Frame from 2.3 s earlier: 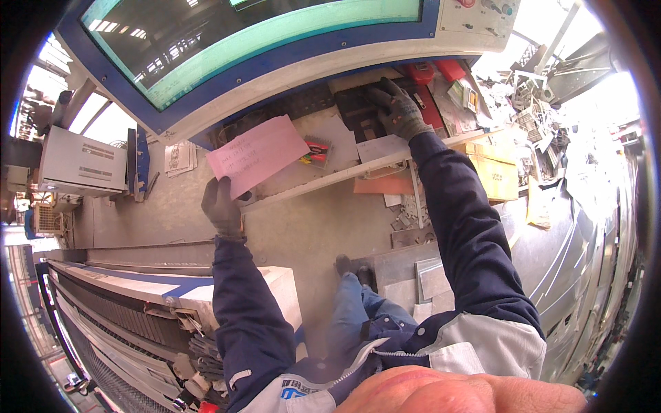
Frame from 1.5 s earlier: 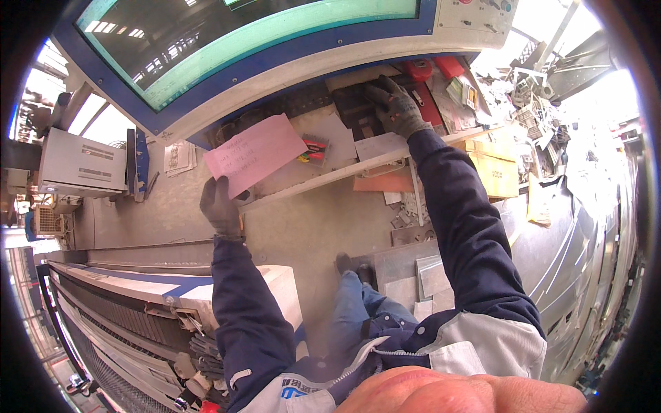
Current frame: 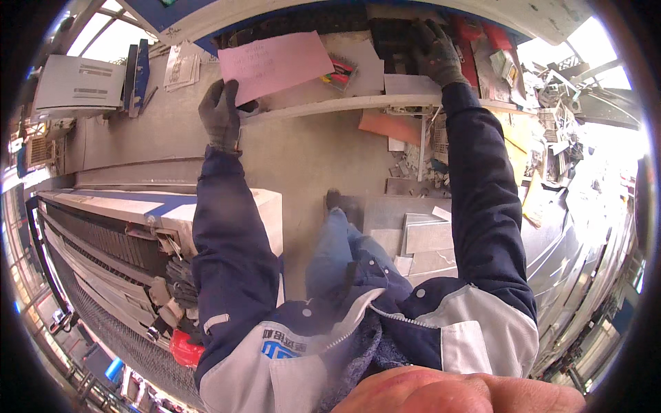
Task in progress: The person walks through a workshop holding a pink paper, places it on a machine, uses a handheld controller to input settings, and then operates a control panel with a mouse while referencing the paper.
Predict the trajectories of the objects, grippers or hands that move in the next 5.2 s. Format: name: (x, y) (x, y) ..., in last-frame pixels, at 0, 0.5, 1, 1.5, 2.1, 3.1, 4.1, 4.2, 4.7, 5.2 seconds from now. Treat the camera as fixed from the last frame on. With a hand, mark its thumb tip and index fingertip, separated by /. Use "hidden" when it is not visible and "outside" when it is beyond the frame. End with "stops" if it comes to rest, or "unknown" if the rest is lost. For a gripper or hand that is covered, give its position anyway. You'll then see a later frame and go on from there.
pink paper sheet: (275, 65) (267, 56) (264, 61) (265, 56) (307, 58) (270, 57) hidden hidden hidden hidden
small clear box with red and yellow contents: (338, 72) (338, 72) hidden hidden (387, 49) hidden hidden hidden hidden hidden
left hand: (231, 83)/(237, 84) (222, 79)/(231, 78) (228, 77)/(239, 75) (226, 77)/(236, 74) (256, 71)/(261, 76) (185, 95)/(186, 88) (172, 83)/(176, 81) (145, 92)/(147, 92) (108, 140)/(113, 143) (93, 161)/(97, 160)
right hand: (414, 50)/(415, 22) (417, 40)/(420, 24) (328, 88)/(340, 57) (329, 79)/(347, 51) (396, 42)/(394, 35) (259, 82)/(253, 73) (144, 77)/(149, 73) (125, 73)/(129, 68) (80, 101)/(81, 102) (61, 130)/(61, 133)

